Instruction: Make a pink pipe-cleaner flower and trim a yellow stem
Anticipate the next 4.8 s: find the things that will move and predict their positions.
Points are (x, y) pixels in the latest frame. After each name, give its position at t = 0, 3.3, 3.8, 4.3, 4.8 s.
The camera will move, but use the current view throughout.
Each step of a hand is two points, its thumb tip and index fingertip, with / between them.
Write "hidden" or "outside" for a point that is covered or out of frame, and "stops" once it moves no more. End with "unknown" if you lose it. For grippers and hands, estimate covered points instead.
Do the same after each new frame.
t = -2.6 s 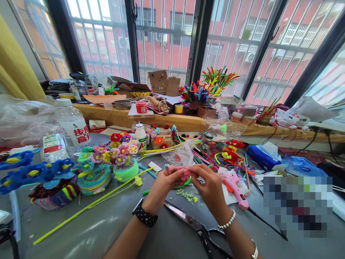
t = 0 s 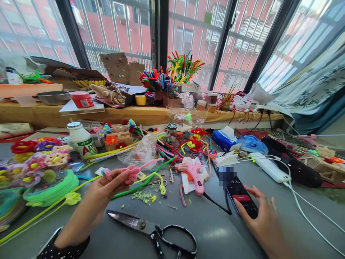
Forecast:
right hand: (236, 202)/(247, 188) (238, 198)/(246, 191) (231, 195)/(235, 177) (232, 195)/(235, 177) (241, 202)/(246, 188)

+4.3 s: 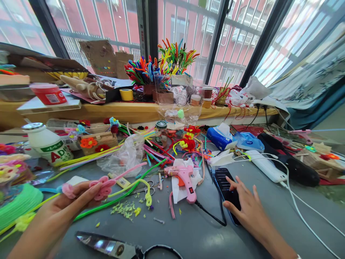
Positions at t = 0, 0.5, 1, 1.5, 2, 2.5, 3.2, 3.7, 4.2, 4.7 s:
pink pipe-cleaner flower: hidden (102, 188) (100, 187) (100, 186) (96, 188) (99, 191) (107, 197) (107, 199) (108, 200) (105, 202)
right hand: (227, 201)/(230, 179) (236, 209)/(242, 192) (238, 212)/(242, 196) (229, 215)/(244, 198) (233, 211)/(244, 196) (173, 201)/(174, 190) (115, 191)/(116, 197) (116, 192)/(118, 196) (117, 193)/(117, 197) (118, 194)/(117, 198)

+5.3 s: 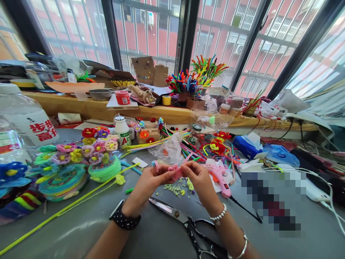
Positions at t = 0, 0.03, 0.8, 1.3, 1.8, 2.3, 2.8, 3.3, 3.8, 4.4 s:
right hand: (183, 167)/(180, 171) (182, 167)/(180, 171) (181, 167)/(180, 171) (255, 206)/(253, 198) (244, 196)/(242, 189) (181, 165)/(181, 170) (183, 170)/(182, 173) (186, 171)/(182, 173) (187, 177)/(179, 175) (183, 175)/(180, 176)

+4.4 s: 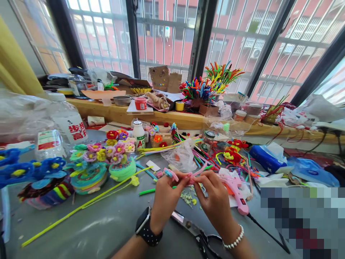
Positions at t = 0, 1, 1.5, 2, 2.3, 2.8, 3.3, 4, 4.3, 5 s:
pink pipe-cleaner flower: (189, 178) (187, 177) (190, 181) (197, 183) (193, 181) (192, 185) (192, 180) (191, 184) (191, 181) (197, 182)
left hand: (189, 179)/(190, 179) (188, 175)/(188, 174) (191, 179)/(191, 180) (191, 187)/(199, 184) (195, 180)/(194, 178) (197, 187)/(196, 188) (194, 181)/(195, 181) (194, 182)/(194, 185) (191, 180)/(192, 182) (193, 186)/(196, 187)
right hand: (196, 182)/(193, 182) (202, 181)/(198, 176) (199, 184)/(193, 183) (197, 181)/(201, 189) (200, 180)/(198, 186) (198, 181)/(198, 187) (198, 179)/(197, 186) (201, 184)/(195, 183) (198, 184)/(194, 183) (198, 184)/(200, 188)

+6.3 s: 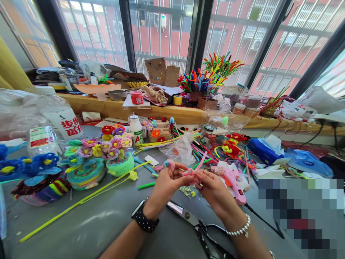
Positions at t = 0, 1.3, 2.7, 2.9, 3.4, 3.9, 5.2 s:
pink pipe-cleaner flower: (190, 176) (180, 167) (171, 162) (172, 163) (173, 164) (170, 162) (179, 165)
left hand: (194, 177)/(188, 170) (184, 166)/(185, 168) (174, 165)/(175, 159) (173, 168)/(178, 161) (174, 167)/(178, 160) (173, 167)/(177, 158) (182, 164)/(179, 164)
right hand: (196, 173)/(194, 175) (205, 166)/(203, 175) (209, 185)/(205, 183) (209, 182)/(206, 184) (208, 186)/(212, 177) (207, 178)/(209, 182) (181, 188)/(187, 196)

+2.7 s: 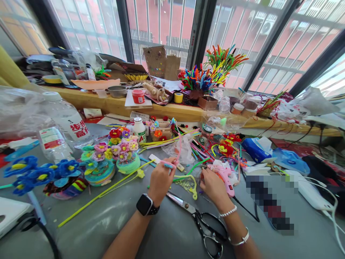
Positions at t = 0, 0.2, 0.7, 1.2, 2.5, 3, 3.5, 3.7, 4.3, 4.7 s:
pink pipe-cleaner flower: (174, 163) (175, 165) (175, 165) (173, 164) (181, 168) (179, 165) (180, 166) (180, 166) (178, 165) (181, 167)
left hand: (176, 167)/(177, 161) (175, 168)/(180, 162) (176, 168)/(180, 161) (176, 168)/(179, 160) (184, 168)/(181, 167) (181, 165)/(180, 162) (182, 167)/(181, 163) (182, 166)/(181, 164) (180, 164)/(178, 162) (184, 167)/(182, 164)
right hand: (205, 181)/(201, 179) (205, 179)/(203, 180) (204, 182)/(208, 175) (204, 176)/(206, 179) (182, 186)/(187, 192) (187, 184)/(191, 188) (183, 192)/(190, 193) (183, 191)/(190, 193) (186, 184)/(191, 191) (185, 189)/(189, 191)

